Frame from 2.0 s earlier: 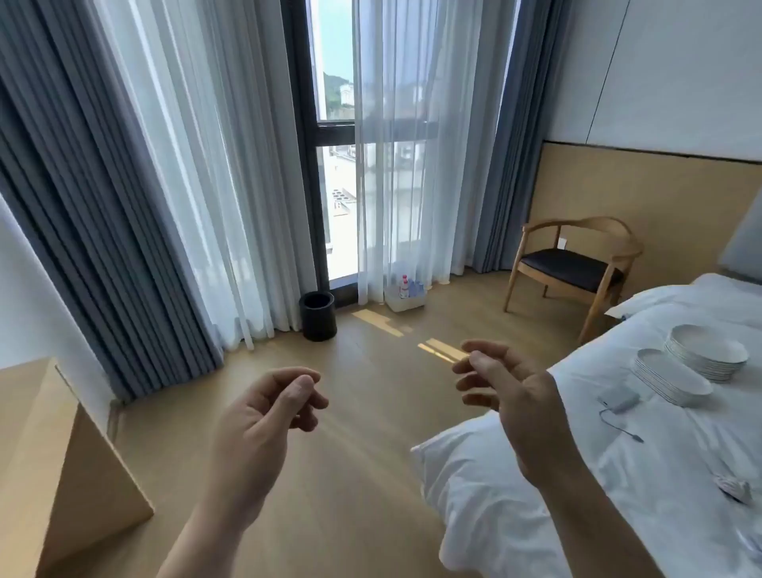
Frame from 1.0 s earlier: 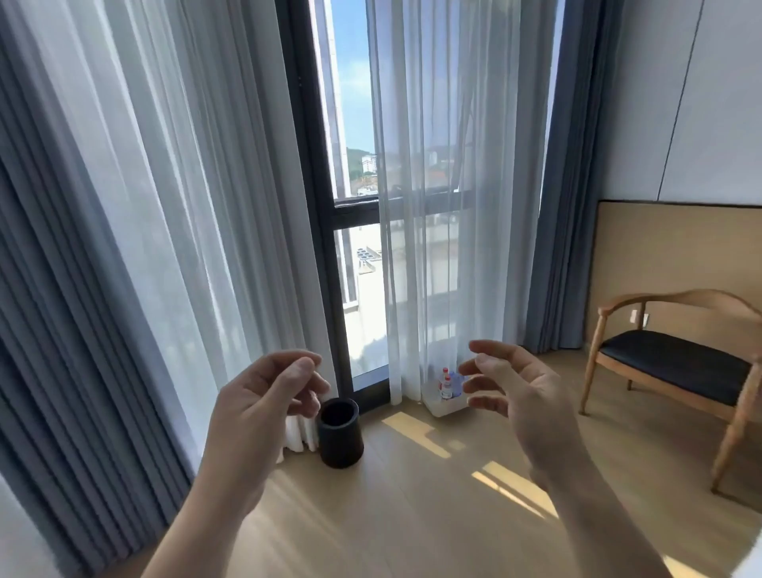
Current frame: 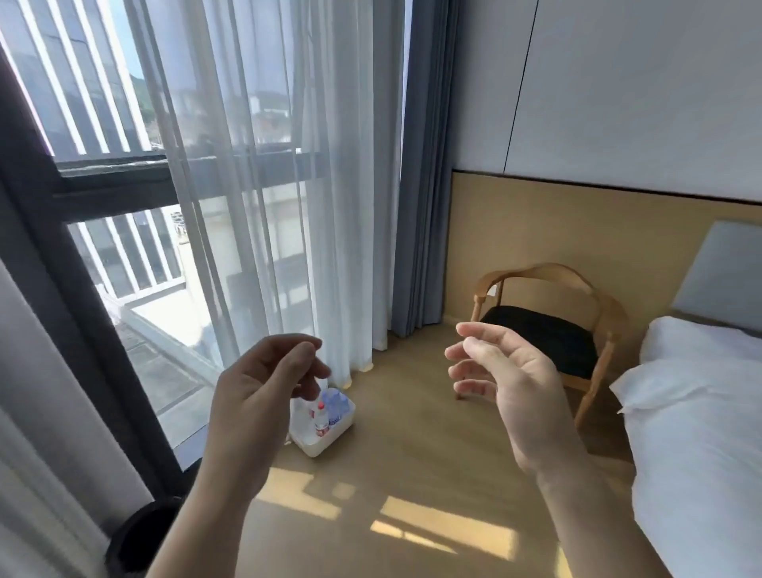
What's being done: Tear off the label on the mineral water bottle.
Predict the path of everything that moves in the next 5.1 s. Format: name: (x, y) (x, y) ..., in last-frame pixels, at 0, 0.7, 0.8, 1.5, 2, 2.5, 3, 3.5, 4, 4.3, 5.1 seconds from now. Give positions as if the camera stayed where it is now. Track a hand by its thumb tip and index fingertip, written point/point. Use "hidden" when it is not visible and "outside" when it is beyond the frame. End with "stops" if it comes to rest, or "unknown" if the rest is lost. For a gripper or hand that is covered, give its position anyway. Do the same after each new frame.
clear water bottle with red cap: (321, 421) (321, 421) (321, 421) (321, 421) (321, 421) (321, 421) (321, 421) (321, 421) (320, 411) (312, 386) (322, 374)
red and white bottle label: hidden (323, 421) (323, 421) (323, 421) hidden hidden hidden hidden hidden (324, 394) (323, 380)
left hand: (303, 348)/(322, 346) (283, 232)/(294, 229) (295, 226)/(303, 223) (306, 220)/(312, 216) (299, 237)/(303, 235) (309, 308)/(313, 306) (320, 380)/(321, 378) (325, 391)/(317, 388) (318, 396)/(314, 396) (307, 367)/(300, 375) (330, 372)/(322, 366)
right hand: (468, 337)/(454, 328) (372, 223)/(364, 219) (373, 218)/(366, 214) (357, 215)/(352, 213) (337, 235)/(333, 234) (332, 301)/(328, 300) (335, 361)/(331, 359) (316, 360)/(313, 361) (321, 376)/(315, 375) (317, 381)/(308, 380) (315, 355)/(315, 361)

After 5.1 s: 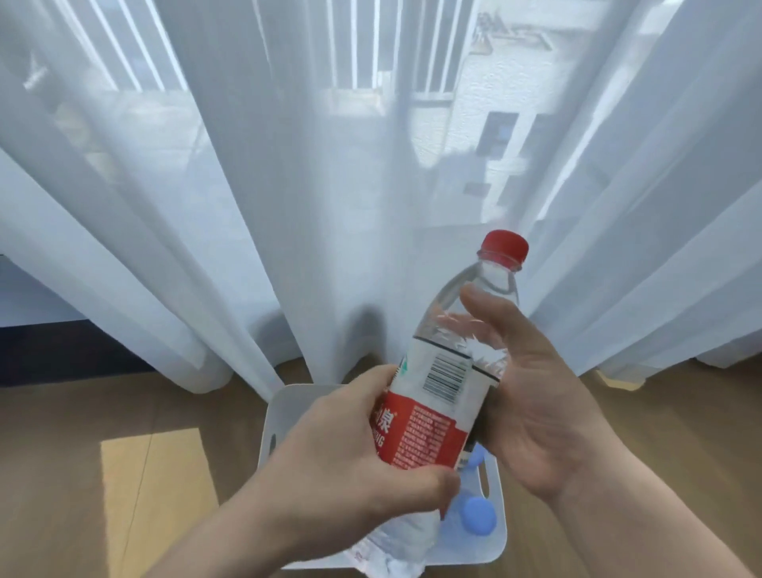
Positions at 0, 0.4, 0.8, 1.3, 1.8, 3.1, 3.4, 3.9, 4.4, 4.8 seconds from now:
clear water bottle with red cap: (441, 387) (465, 371) (458, 374) (432, 391) (422, 390) (329, 339) (311, 344) (234, 322) (204, 338) (339, 477)
red and white bottle label: (429, 408) (444, 417) (418, 406) (380, 416) (377, 441) (377, 453) (372, 423) (325, 448) (314, 470) (314, 470)
left hand: (471, 475)/(456, 384) (468, 418)/(437, 362) (374, 357)/(373, 372) (324, 295)/(324, 293) (382, 423)/(420, 332) (347, 391)/(343, 312) (361, 370)/(320, 295) (300, 334)/(244, 268) (280, 368)/(248, 300) (369, 505)/(351, 451)
right hand: (456, 292)/(436, 323) (450, 300)/(481, 322) (462, 331)/(479, 329) (429, 380)/(425, 359) (447, 383)/(429, 348) (330, 459)/(353, 343) (368, 437)/(398, 439) (317, 429)/(314, 438) (372, 386)/(351, 351) (412, 350)/(386, 323)

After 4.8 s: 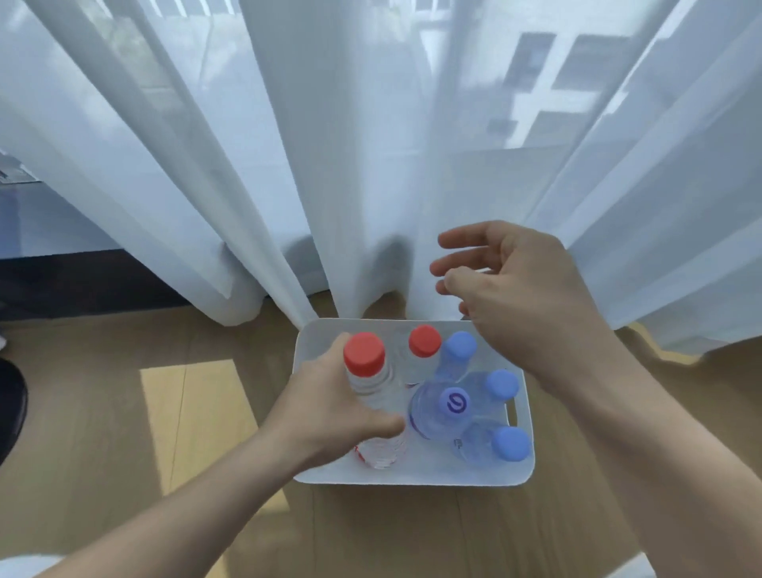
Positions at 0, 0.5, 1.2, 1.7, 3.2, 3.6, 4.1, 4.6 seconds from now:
clear water bottle with red cap: (374, 400) (372, 413) (331, 397) (321, 392) stops
clear water bottle with red cap: (419, 354) (419, 354) (409, 359) (422, 342) (504, 310) (498, 292) (472, 305) (470, 325)
red and white bottle label: (397, 372) (397, 372) (398, 378) (407, 367) (470, 346) (471, 370) (458, 389) (457, 389)
left hand: (404, 426)/(384, 377) (370, 442)/(381, 396) (342, 430)/(336, 380) (364, 353)/(352, 261) (471, 292)/(465, 264) (410, 243)/(424, 249) (430, 272)/(439, 257) (391, 239)/(390, 249)
right hand: (456, 271)/(428, 241) (464, 276)/(434, 257) (426, 371)/(411, 332) (418, 317)/(432, 297) (564, 167)/(565, 195) (544, 171)/(565, 187) (540, 179)/(552, 194) (541, 197)/(534, 196)

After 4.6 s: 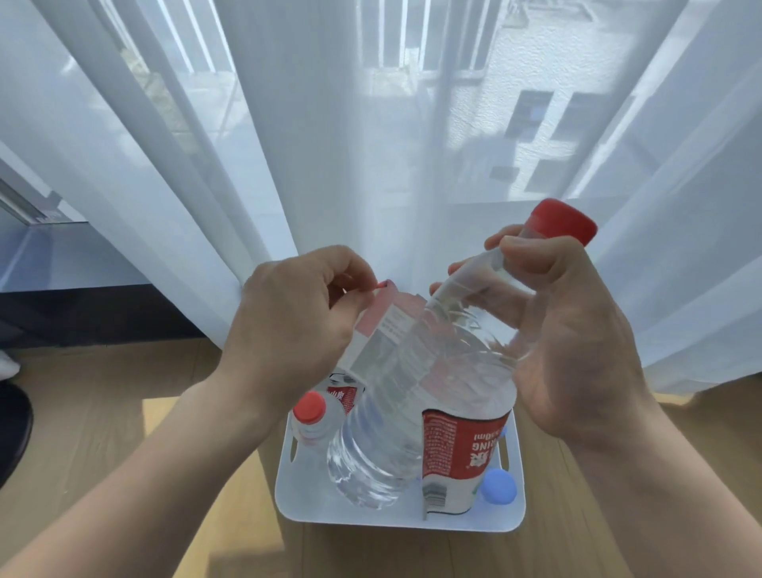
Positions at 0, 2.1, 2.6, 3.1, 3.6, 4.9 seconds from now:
clear water bottle with red cap: (443, 364) (289, 475) (315, 487) (325, 486) stops
large bluish bottle with purple logo cap: (431, 456) (431, 456) (431, 456) (431, 451) (470, 382) (534, 308)
red and white bottle label: (441, 423) (353, 407) (395, 410) stops
colourful label with purple lettering: hidden hidden hidden hidden (427, 426) (374, 407)
left hand: (383, 285)/(381, 295) (317, 523)/(320, 444) (318, 497)/(328, 448) (403, 381)/(379, 361) (442, 498)/(459, 400) (358, 466)/(347, 469)
right hand: (501, 257)/(497, 256) (375, 392)/(357, 369) (441, 360)/(424, 326) (442, 444)/(450, 430) (591, 275)/(529, 309) (571, 241)/(563, 255)

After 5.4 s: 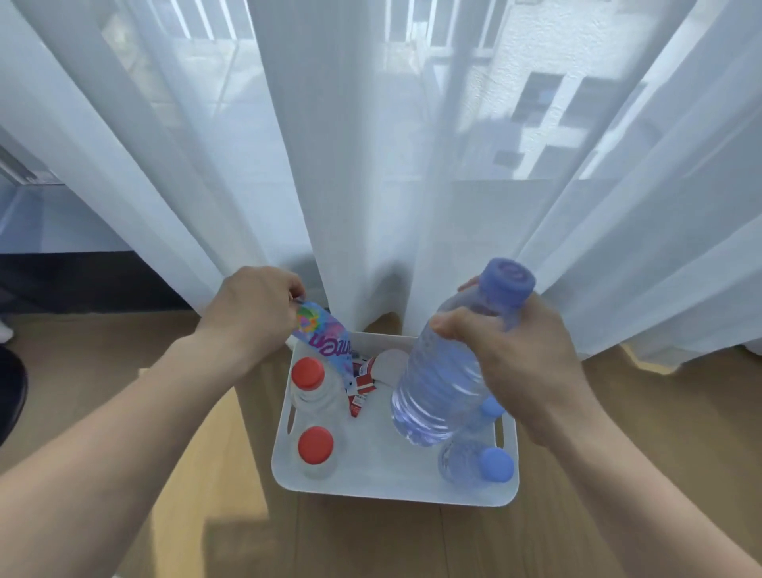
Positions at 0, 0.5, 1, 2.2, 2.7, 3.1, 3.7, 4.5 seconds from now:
large bluish bottle with purple logo cap: (455, 360) (401, 436) (400, 446) stops
small bottle with blue cap: (443, 371) (443, 371) (434, 380) (494, 319) (533, 286) (511, 281) (463, 324) (458, 369)
colourful label with purple lettering: (324, 334) (336, 359) stops
clear label with blue print: hidden hidden hidden (478, 354) (462, 318) (317, 289) (359, 373) (359, 373)
left hand: (291, 296)/(300, 293) (312, 297)/(313, 273) (339, 285)/(342, 263) (440, 306)/(471, 315) (416, 276)/(418, 293) (312, 257)/(311, 272) (304, 308)/(314, 313) (343, 255)/(340, 258)
right hand: (437, 316)/(447, 315) (378, 445)/(380, 424) (441, 359)/(463, 319) (567, 180)/(508, 171) (601, 162)/(555, 155) (504, 230)/(532, 188) (456, 293)/(462, 258) (460, 374)/(482, 349)

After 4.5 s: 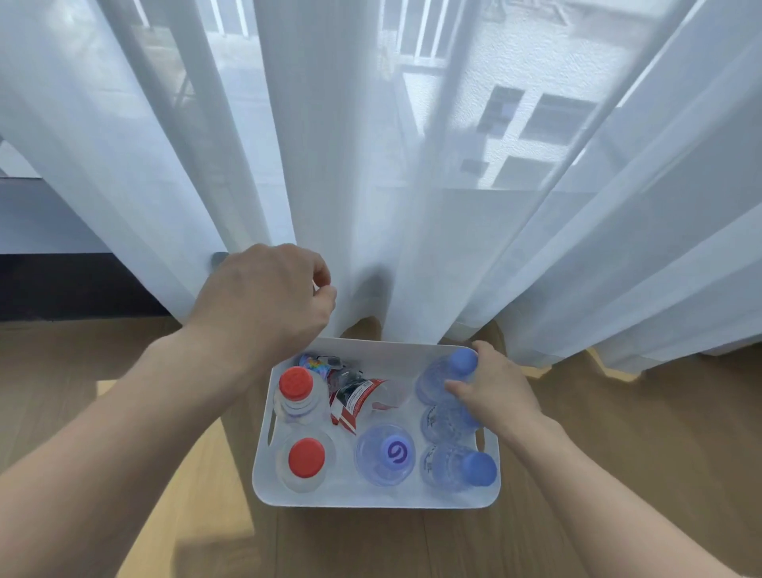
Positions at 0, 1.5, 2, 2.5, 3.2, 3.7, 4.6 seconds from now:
small bottle with blue cap: (448, 421) (544, 350) (524, 314) (503, 379) (454, 420) stops
small bottle with blue cap: (461, 467) (461, 467) (461, 467) (461, 467) (461, 467) (496, 435) (535, 289)
clear label with blue print: hidden (519, 366) (326, 303) (332, 337) (340, 374) stops
clear label with blue print: hidden hidden hidden hidden (439, 473) (469, 462) (394, 302)
left hand: (338, 263)/(333, 266) (474, 346)/(483, 343) (320, 284)/(323, 276) (317, 309)/(321, 317) (342, 278)/(337, 284) (383, 289)/(385, 294) (373, 291)/(370, 272)
right hand: (446, 380)/(466, 355) (612, 179)/(546, 195) (513, 225)/(530, 224) (486, 360)/(504, 334) (446, 443)/(493, 440) (504, 413)/(538, 399) (543, 203)/(561, 214)

